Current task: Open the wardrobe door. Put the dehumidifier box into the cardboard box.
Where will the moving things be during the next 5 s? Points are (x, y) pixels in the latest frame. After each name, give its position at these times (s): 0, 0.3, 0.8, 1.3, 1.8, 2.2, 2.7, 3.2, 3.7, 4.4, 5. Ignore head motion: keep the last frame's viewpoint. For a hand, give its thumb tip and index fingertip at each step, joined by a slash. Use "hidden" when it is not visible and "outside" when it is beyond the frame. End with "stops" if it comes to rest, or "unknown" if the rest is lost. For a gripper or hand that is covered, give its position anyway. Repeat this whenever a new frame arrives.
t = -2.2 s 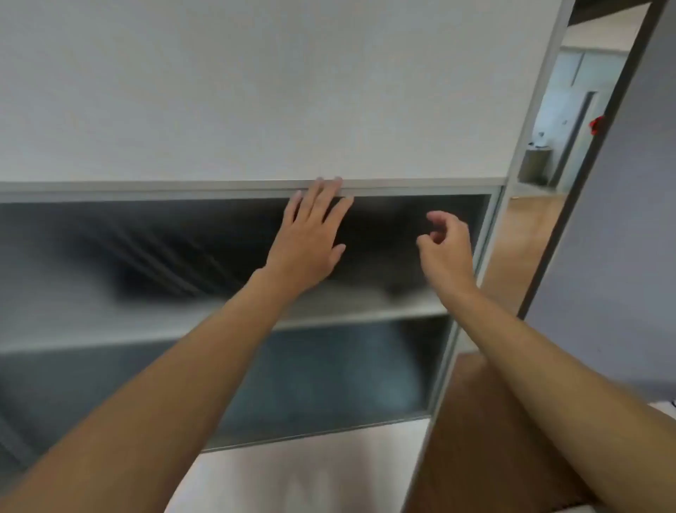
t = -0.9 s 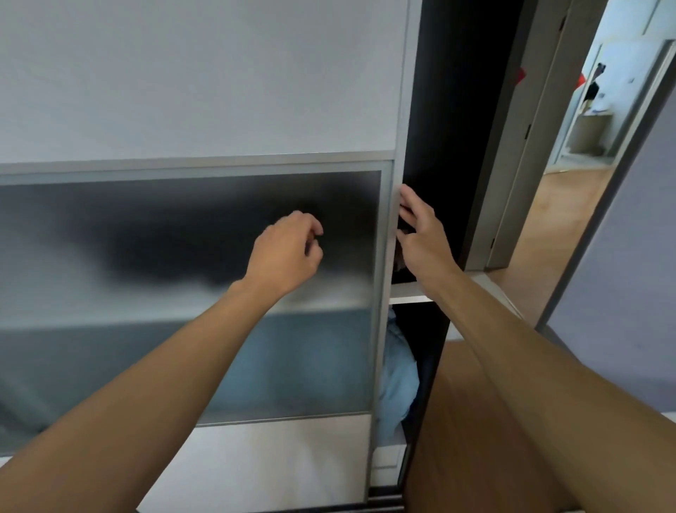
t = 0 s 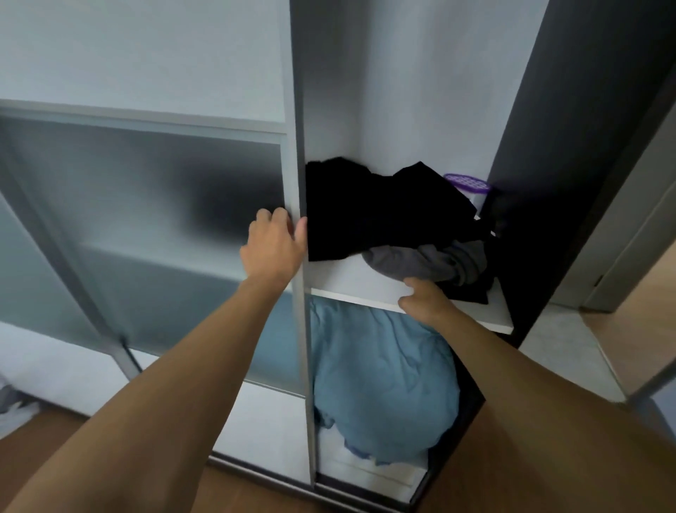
sliding wardrobe door with frosted glass panel: (185, 249) (155, 250) (129, 244) stops
white dehumidifier box with purple lid: (466, 193) (466, 193) (466, 193) (466, 193) (466, 193) (466, 193) (466, 193) (457, 189) (462, 171) (350, 172) (65, 305)
left hand: (301, 218)/(285, 232) (261, 243)/(246, 244) (213, 257)/(197, 250) (281, 272)/(286, 266) (361, 233)/(373, 234) (413, 190)/(424, 188) (426, 215)/(425, 207) (429, 219)/(434, 202) (427, 180)/(424, 180) (336, 147)/(344, 165) outside/(28, 300)
right hand: (403, 304)/(407, 281) (400, 312)/(400, 291) (393, 309)/(401, 294) (404, 299)/(406, 303) (451, 241)/(440, 235) (448, 223)/(454, 208) (470, 192)/(471, 187) (456, 200)/(471, 182) (455, 177)/(476, 150) (350, 171)/(360, 148) (104, 274)/(110, 285)

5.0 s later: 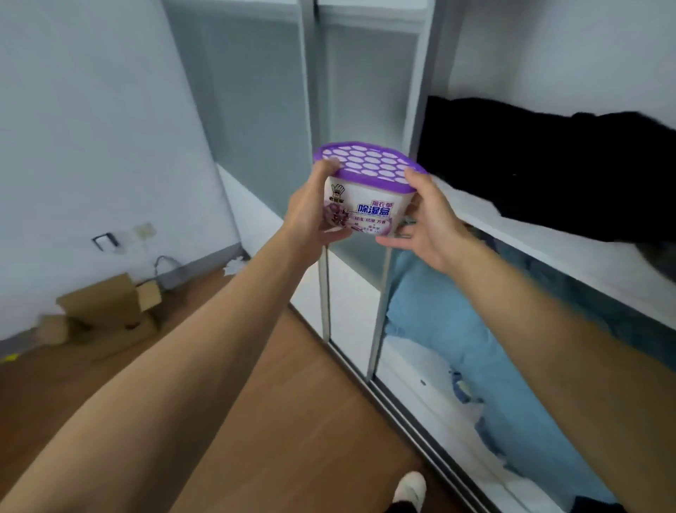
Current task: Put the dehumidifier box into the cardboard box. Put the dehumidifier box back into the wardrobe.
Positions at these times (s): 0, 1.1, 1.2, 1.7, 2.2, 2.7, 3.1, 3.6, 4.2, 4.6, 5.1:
white dehumidifier box with purple lid: (367, 190) outside outside outside outside (52, 253) (86, 300) (110, 327) (100, 319) stops
left hand: (342, 165)/(346, 178) outside outside outside outside (37, 256)/(38, 259) (73, 305)/(75, 303) (99, 331)/(100, 333) (55, 297)/(59, 294) outside outside
right hand: (401, 173)/(389, 186) outside outside outside outside (57, 259)/(60, 245) (92, 307)/(92, 294) (119, 332)/(116, 319) (78, 290)/(79, 289) (6, 249)/(4, 251) (19, 258)/(18, 261)

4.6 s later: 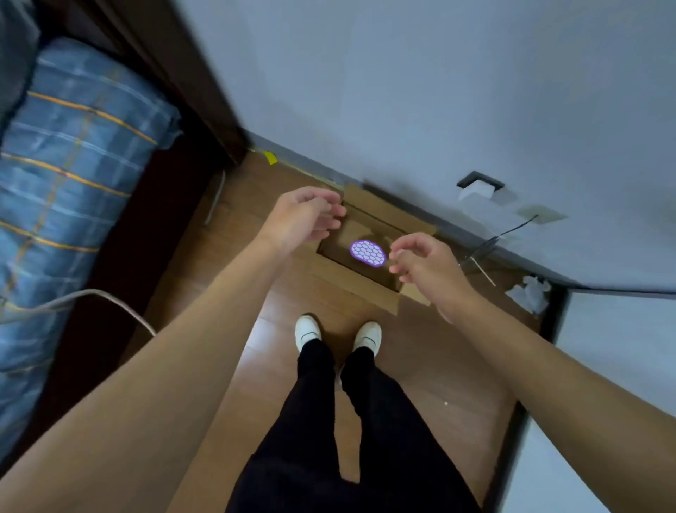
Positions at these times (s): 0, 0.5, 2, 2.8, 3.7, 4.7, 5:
left hand: (323, 209)/(339, 203) (178, 352)/(195, 338) outside outside outside outside outside
right hand: (399, 254)/(392, 251) (399, 320)/(392, 328) outside outside outside outside outside

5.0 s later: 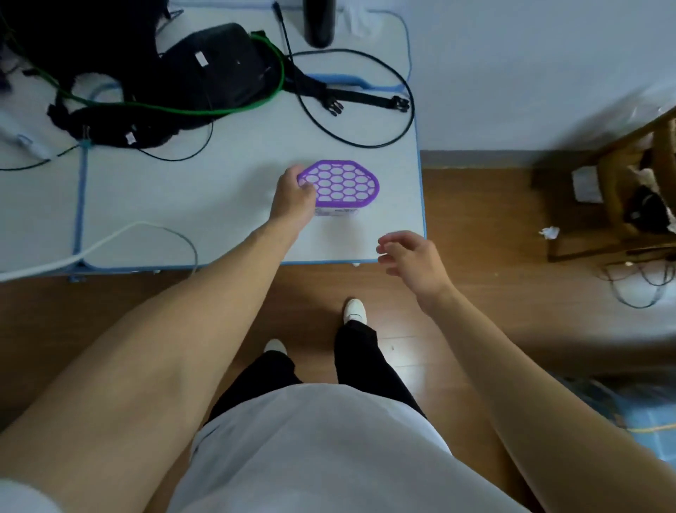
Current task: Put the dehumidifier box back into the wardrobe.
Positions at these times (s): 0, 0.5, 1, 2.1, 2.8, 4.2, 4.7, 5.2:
white dehumidifier box with purple lid: (338, 187) (334, 195) (323, 194) outside hidden hidden hidden hidden
left hand: (305, 183)/(308, 171) (300, 198)/(306, 199) (291, 188)/(297, 190) outside unknown
right hand: (389, 248)/(378, 244) (360, 170)/(354, 181) (348, 166)/(340, 183) outside unknown

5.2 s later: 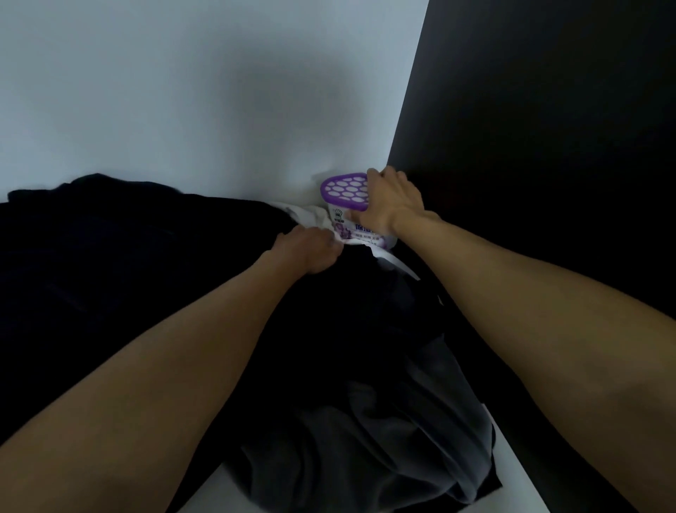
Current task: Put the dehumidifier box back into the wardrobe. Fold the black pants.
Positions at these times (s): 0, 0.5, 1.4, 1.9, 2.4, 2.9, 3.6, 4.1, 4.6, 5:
black pants: (42, 301) (42, 301) (42, 301) (42, 301) (42, 301) (42, 301) (42, 301) (42, 301) (34, 305) outside
left hand: (340, 242)/(330, 240) (337, 251)/(325, 230) (332, 252)/(332, 237) (321, 248)/(325, 221) (134, 276)/(151, 244) outside unknown
right hand: (345, 216)/(370, 179) (343, 211)/(367, 181) (345, 211)/(366, 188) (344, 190)/(368, 166) (266, 207)/(262, 210) outside outside outside outside outside

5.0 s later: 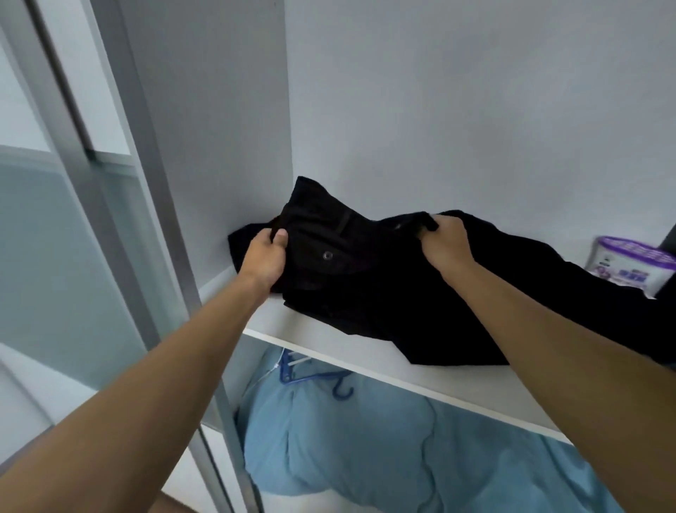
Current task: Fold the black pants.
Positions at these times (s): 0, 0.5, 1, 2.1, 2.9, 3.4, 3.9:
black pants: (343, 264) (315, 306) (269, 415) outside hidden hidden outside
left hand: (283, 227)/(291, 237) (329, 328)/(324, 293) (263, 361)/(280, 388) unknown
right hand: (421, 230)/(420, 243) (341, 275)/(332, 280) (331, 385)/(323, 374) outside unknown

